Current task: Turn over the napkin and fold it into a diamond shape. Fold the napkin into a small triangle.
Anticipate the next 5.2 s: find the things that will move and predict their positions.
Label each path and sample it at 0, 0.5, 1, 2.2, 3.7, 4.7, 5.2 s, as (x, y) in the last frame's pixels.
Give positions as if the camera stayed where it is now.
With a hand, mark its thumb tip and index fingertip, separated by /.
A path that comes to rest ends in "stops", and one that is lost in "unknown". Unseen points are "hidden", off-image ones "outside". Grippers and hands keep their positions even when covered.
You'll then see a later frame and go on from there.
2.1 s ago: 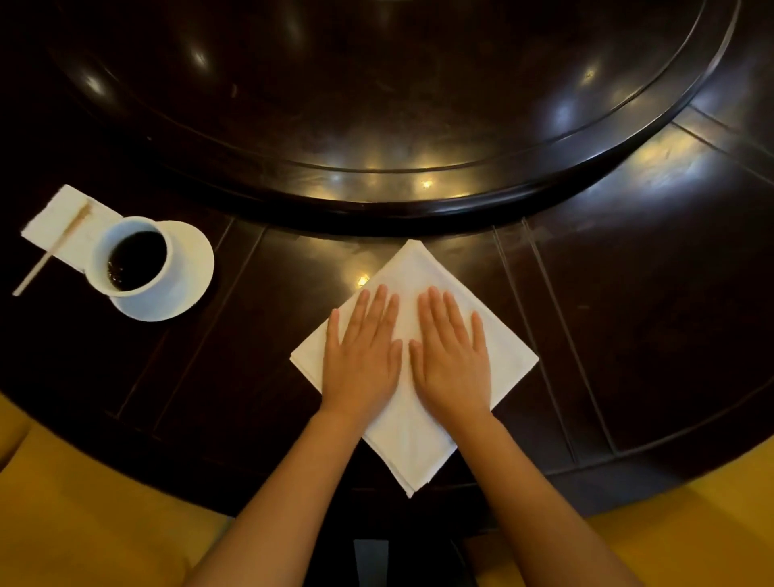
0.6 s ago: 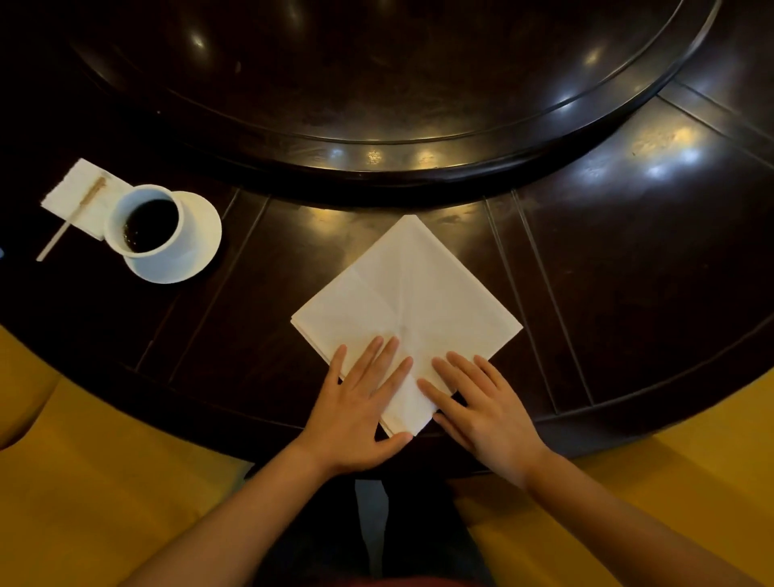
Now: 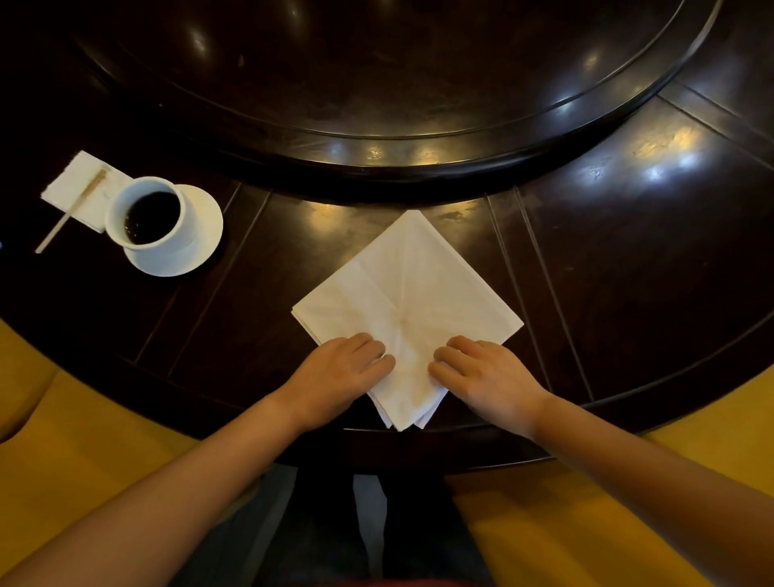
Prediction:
white cloth napkin: (406, 317) (406, 320) (416, 291) (418, 296) (398, 308) (419, 315) (410, 316)
left hand: (364, 370)/(382, 359) (363, 383)/(369, 376) (372, 294)/(375, 288) (420, 285)/(418, 242) (346, 330)/(321, 291) (409, 277)/(399, 235) (385, 284)/(352, 255)
right hand: (447, 380)/(438, 371) (449, 378)/(445, 372) (468, 314)/(466, 312) (432, 294)/(438, 258) (389, 272)/(396, 232) (485, 314)/(495, 313) (473, 259)/(475, 257)

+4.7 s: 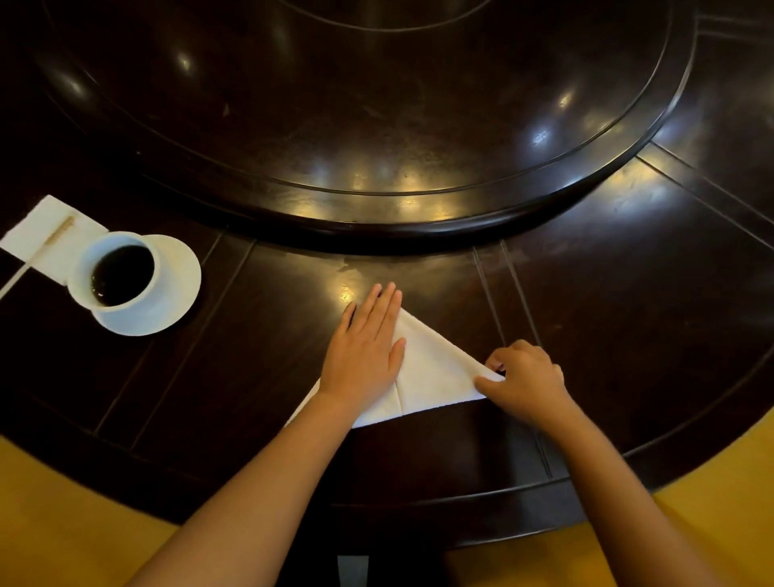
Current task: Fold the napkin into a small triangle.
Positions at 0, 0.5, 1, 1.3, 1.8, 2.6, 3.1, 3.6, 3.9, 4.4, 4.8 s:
white cloth napkin: (408, 375) (398, 378) (392, 374) (392, 362) (364, 387) (369, 384) (372, 383) (371, 390) (372, 386) (374, 398) (372, 402)
left hand: (398, 335)/(388, 291) (372, 346)/(338, 312) (330, 322)/(352, 357) (329, 312)/(347, 341) (327, 313)/(336, 335) (336, 317)/(333, 329) (339, 315)/(331, 327) (373, 349)/(367, 306) (364, 352)/(346, 307) (383, 427)/(352, 386) (369, 433)/(353, 381)
right hand: (476, 375)/(485, 373) (463, 319)/(465, 316) (466, 310)/(463, 296) (452, 303)/(449, 289) (367, 442)/(355, 439) (359, 462)/(354, 452) (362, 472)/(353, 456) (350, 432)/(386, 362) (366, 425)/(384, 365) (348, 365)/(328, 325) (358, 360)/(352, 317)

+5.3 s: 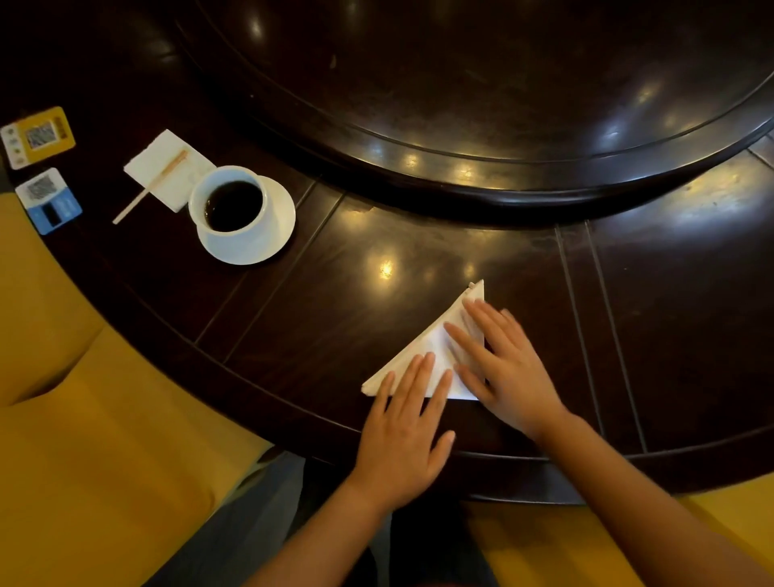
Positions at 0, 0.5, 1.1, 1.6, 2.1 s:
white cloth napkin: (440, 353) (430, 348) (343, 285) (324, 267) (321, 264)
left hand: (450, 428)/(440, 369) (438, 419)/(432, 367) (374, 342)/(356, 301) (355, 318)/(338, 282) (351, 321)/(335, 288)
right hand: (454, 360)/(447, 319) (453, 371)/(437, 335) (375, 304)/(345, 267) (352, 283)/(321, 244) (356, 277)/(334, 239)

